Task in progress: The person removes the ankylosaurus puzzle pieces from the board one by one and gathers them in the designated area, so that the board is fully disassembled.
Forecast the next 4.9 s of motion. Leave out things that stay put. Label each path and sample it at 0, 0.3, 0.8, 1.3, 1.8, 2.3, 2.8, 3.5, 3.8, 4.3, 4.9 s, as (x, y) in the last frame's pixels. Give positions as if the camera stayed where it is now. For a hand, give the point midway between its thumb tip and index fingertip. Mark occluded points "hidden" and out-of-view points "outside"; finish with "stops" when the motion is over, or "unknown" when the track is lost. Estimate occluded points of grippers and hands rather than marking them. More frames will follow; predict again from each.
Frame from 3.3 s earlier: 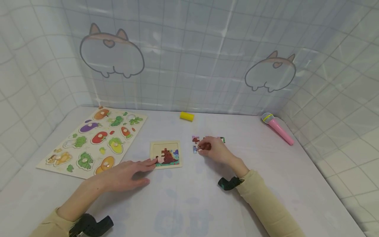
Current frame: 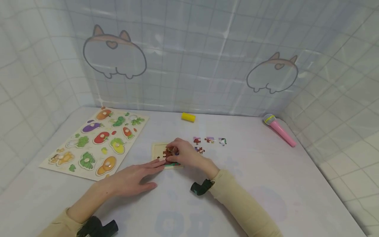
red-brown jigsaw piece: (167, 154) (167, 154) (167, 154) (168, 154) (168, 154) (167, 153) (167, 153) (168, 152) (168, 152) (187, 145) (210, 145)
right hand: (160, 154) (160, 155) (161, 155) (161, 155) (162, 155) (161, 154) (161, 154) (161, 153) (161, 153) (181, 146) (205, 146)

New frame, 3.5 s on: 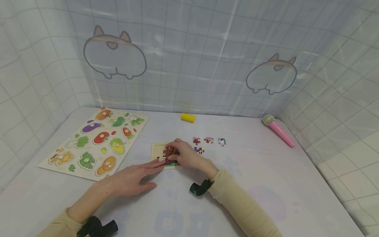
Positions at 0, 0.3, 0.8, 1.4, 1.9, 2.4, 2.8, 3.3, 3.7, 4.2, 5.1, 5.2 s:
red-brown jigsaw piece: (168, 152) (168, 152) (187, 145) (210, 146) (212, 149) stops
right hand: (161, 154) (161, 153) (181, 146) (205, 147) (208, 149) stops

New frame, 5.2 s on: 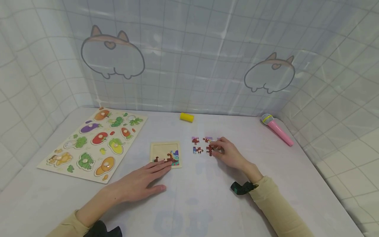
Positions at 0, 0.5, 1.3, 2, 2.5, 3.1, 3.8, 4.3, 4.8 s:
right hand: (205, 150) (198, 144) (168, 155) stops

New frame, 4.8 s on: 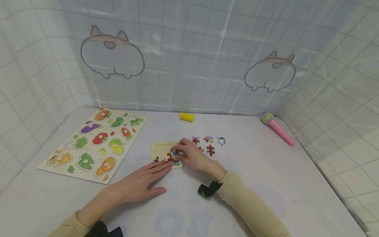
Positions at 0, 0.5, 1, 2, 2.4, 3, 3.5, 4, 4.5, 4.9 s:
blue, purple and yellow jigsaw piece: (175, 153) (175, 153) (178, 149) (225, 145) (226, 147) (224, 150) stops
right hand: (167, 155) (168, 154) (173, 149) (221, 146) (222, 148) (220, 152) (220, 152) (220, 153) (207, 149) (164, 159)

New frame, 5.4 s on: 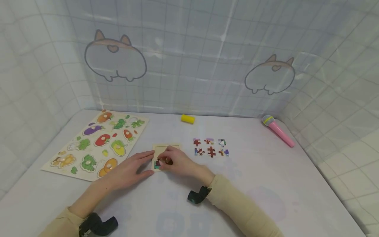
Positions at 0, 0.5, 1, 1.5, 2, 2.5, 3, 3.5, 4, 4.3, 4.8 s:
teal and brown corner jigsaw piece: (158, 164) (158, 164) (158, 163) (158, 163) (158, 162) (160, 163) (163, 165) (182, 161) (198, 162) stops
right hand: (152, 165) (152, 165) (152, 164) (152, 163) (152, 162) (153, 161) (158, 162) (176, 159) (192, 161) stops

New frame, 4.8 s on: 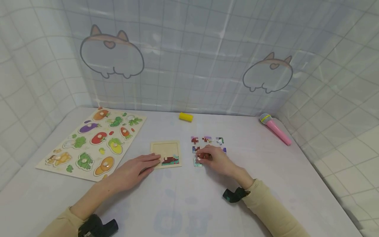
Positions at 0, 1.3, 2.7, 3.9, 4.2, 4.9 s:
right hand: (192, 160) (164, 157) (160, 162) stops

